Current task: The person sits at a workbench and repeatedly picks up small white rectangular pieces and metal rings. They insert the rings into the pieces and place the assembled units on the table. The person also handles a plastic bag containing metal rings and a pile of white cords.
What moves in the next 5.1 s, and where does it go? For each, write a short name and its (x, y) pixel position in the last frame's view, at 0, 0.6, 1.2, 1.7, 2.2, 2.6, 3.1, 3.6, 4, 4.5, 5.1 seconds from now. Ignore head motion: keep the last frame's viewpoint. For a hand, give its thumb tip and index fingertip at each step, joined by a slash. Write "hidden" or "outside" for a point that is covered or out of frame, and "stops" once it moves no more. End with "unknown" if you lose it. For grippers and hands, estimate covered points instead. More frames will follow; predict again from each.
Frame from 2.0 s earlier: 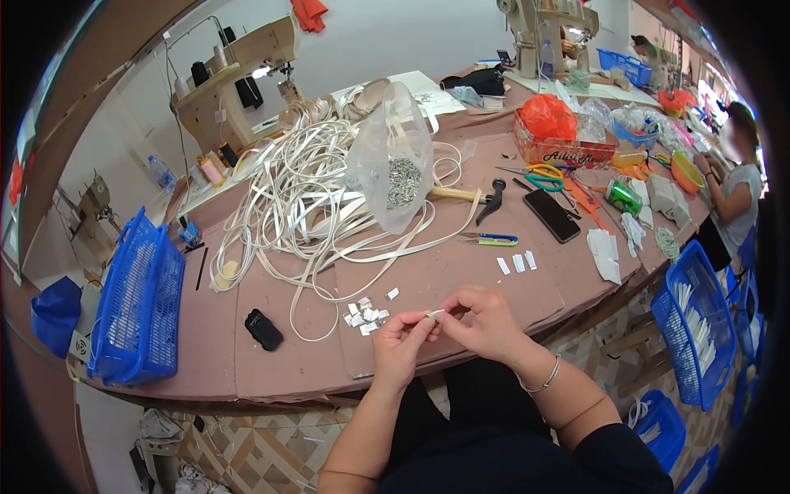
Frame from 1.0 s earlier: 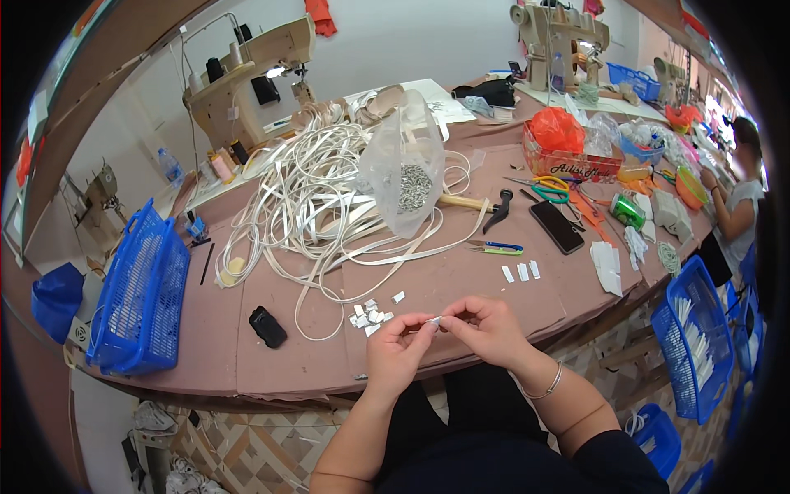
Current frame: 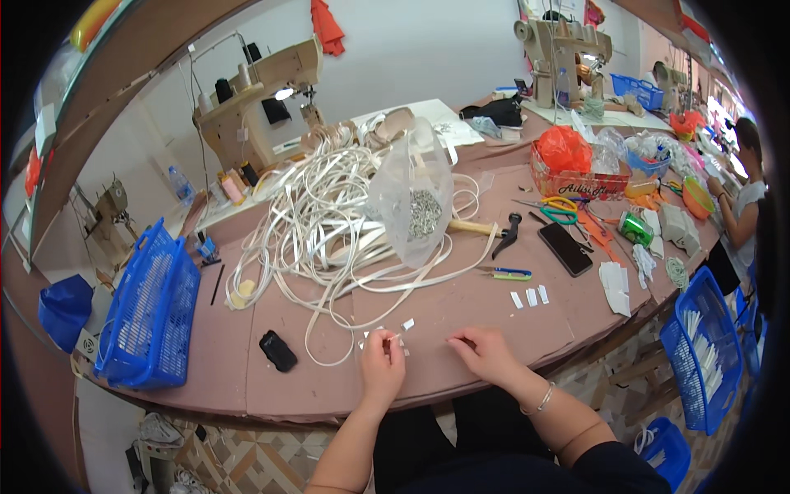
small white rectangular strip: (516, 299) (516, 299) (516, 299) (516, 299) (516, 299) (516, 299) (516, 299) (516, 299) (516, 299) (511, 297) (502, 307)
small metal ring: hidden hidden hidden hidden (417, 213) (413, 213) (444, 262) (474, 313) (474, 313) (474, 313) (466, 313)
clear plastic bag of metal rings: (413, 198) (409, 199) (400, 218) (412, 221) (414, 215) stops
left hand: (400, 339)/(399, 339) (410, 223)/(414, 217) (410, 208)/(406, 210) (411, 196)/(420, 199) (407, 201)/(415, 199) (404, 203)/(411, 201) (476, 301)/(482, 295) (464, 305)/(465, 299) (460, 296)/(463, 286) (459, 286)/(465, 276) (459, 311)/(457, 305)
right hand: (455, 344)/(456, 342) (478, 349)/(480, 346) (475, 353)/(477, 349) (479, 348)/(481, 344) (479, 346)/(482, 344) (479, 346)/(482, 344) (476, 349)/(481, 347) (478, 348)/(480, 345) (479, 346)/(481, 343) (513, 300)/(513, 290) (502, 304)/(503, 298)

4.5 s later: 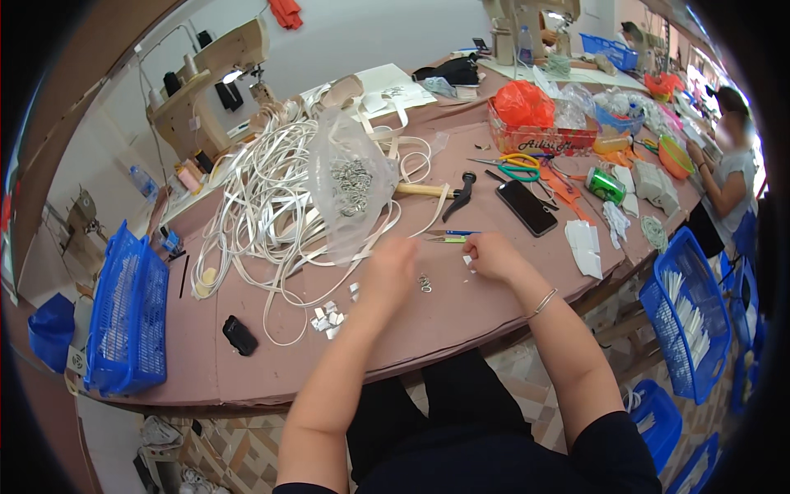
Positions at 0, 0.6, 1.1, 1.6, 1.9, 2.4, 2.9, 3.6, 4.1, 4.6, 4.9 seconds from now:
small white rectangular strip: (468, 261) (452, 272) (403, 307) (413, 318) (392, 324) (385, 330) (385, 324) (387, 324) (393, 328) (391, 333) (391, 335)
small metal ring: (423, 282) (417, 281) (400, 305) (409, 320) (390, 324) (382, 328) (387, 329) (387, 326) (391, 329) (389, 334) (389, 336)
left hand: (404, 253)/(410, 242) (409, 279)/(407, 273) (396, 312)/(393, 302) (403, 326)/(400, 314) (389, 329)/(386, 313) (381, 328)/(377, 316) (383, 328)/(386, 321) (387, 328)/(386, 317) (389, 331)/(390, 324) (391, 338)/(389, 331) (392, 339)/(389, 333)
right hand: (470, 263)/(470, 253) (453, 270)/(454, 263) (409, 308)/(412, 300) (412, 319)/(412, 306) (402, 326)/(403, 319) (403, 332)/(396, 324) (398, 332)/(397, 326) (398, 330)/(400, 326) (400, 327)/(401, 326) (402, 335)/(401, 331) (402, 335)/(402, 334)

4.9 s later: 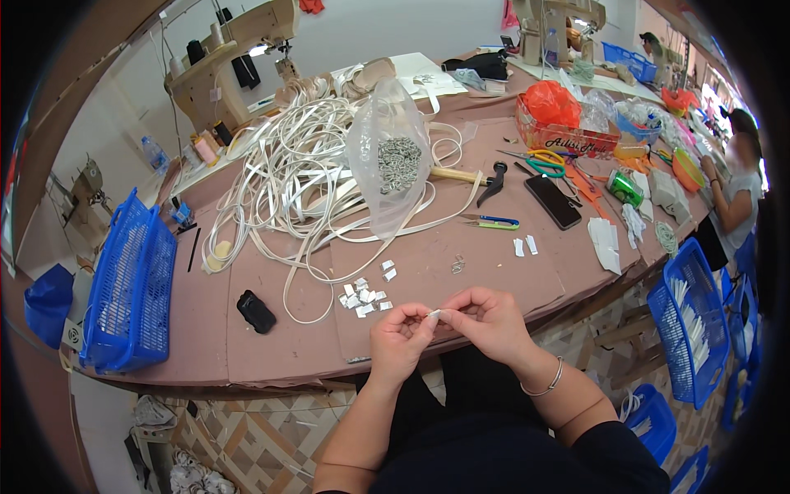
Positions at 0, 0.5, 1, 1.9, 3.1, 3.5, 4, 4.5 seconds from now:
small white rectangular strip: (434, 312) (437, 310) (442, 313) (438, 308) (406, 322) hidden hidden hidden
small white rectangular strip: (518, 247) (518, 247) (518, 247) (518, 247) (518, 247) (518, 247) (525, 244) (454, 283)
small metal ring: (457, 269) (457, 269) (457, 269) (457, 269) (457, 269) (457, 269) (452, 276) (447, 283)
left hand: (432, 318)/(429, 312) (437, 312)/(437, 307) (444, 316)/(444, 313) (428, 310)/(431, 294) (403, 319)/(406, 322) (372, 300)/(373, 287) (456, 275)/(457, 265) (446, 288)/(445, 276)
right hand: (446, 313)/(444, 312) (450, 310)/(447, 310) (455, 311)/(454, 312) (458, 300)/(451, 292) (439, 320)/(438, 317) (521, 248)/(520, 238) (524, 252)/(524, 244) (458, 284)/(458, 277)

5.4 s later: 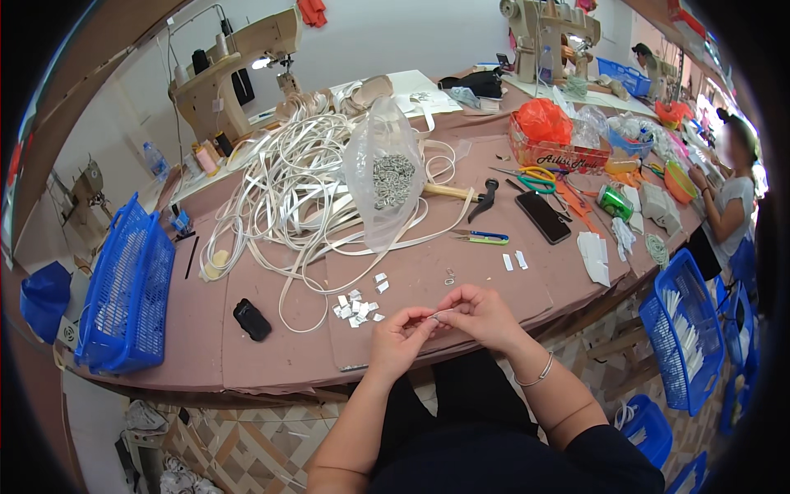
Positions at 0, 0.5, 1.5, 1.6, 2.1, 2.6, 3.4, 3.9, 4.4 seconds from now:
small white rectangular strip: (436, 316) (435, 313) (430, 303) (429, 301) (433, 311) (436, 311) (425, 317) stops
left hand: (435, 321)/(433, 310) (428, 318)/(429, 310) (425, 312)/(425, 300) (424, 310)/(424, 299) (423, 316)/(427, 309) (428, 318)/(430, 310) (420, 325)/(420, 317) (426, 325)/(429, 315) (429, 326)/(431, 317)

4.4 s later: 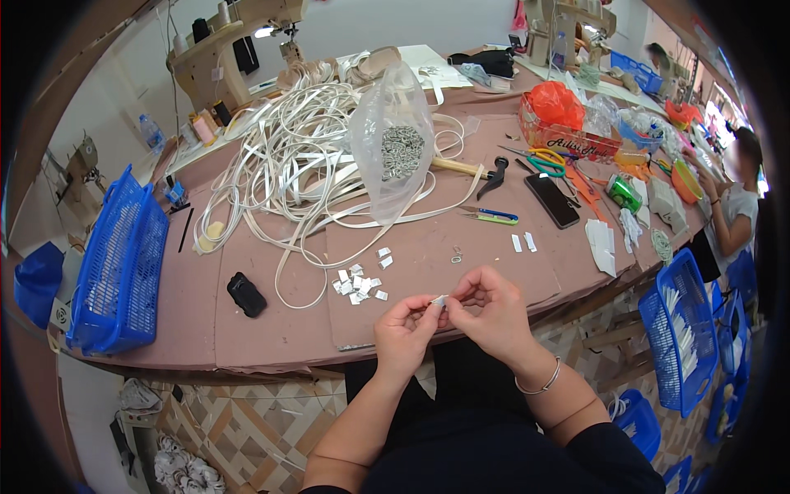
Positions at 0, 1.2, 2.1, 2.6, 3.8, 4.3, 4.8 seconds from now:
small white rectangular strip: (439, 300) (435, 302) (435, 297) (360, 303) hidden hidden hidden
small white rectangular strip: (516, 243) (516, 243) (516, 243) (516, 243) (482, 261) (462, 276) (449, 293)
small metal ring: (457, 259) (457, 259) (457, 259) (457, 259) (457, 253) (449, 272) (446, 293)
left hand: (436, 306)/(438, 297) (433, 307)/(435, 303) (424, 304)/(422, 288) (376, 292)/(378, 290) (452, 256)/(452, 248) (439, 280)/(441, 268) (441, 297)/(440, 289)
right hand: (450, 302)/(459, 293) (447, 306)/(455, 296) (448, 292)/(444, 295) (451, 303)/(450, 302) (483, 262)/(484, 254) (453, 275)/(456, 273) (451, 294)/(449, 290)

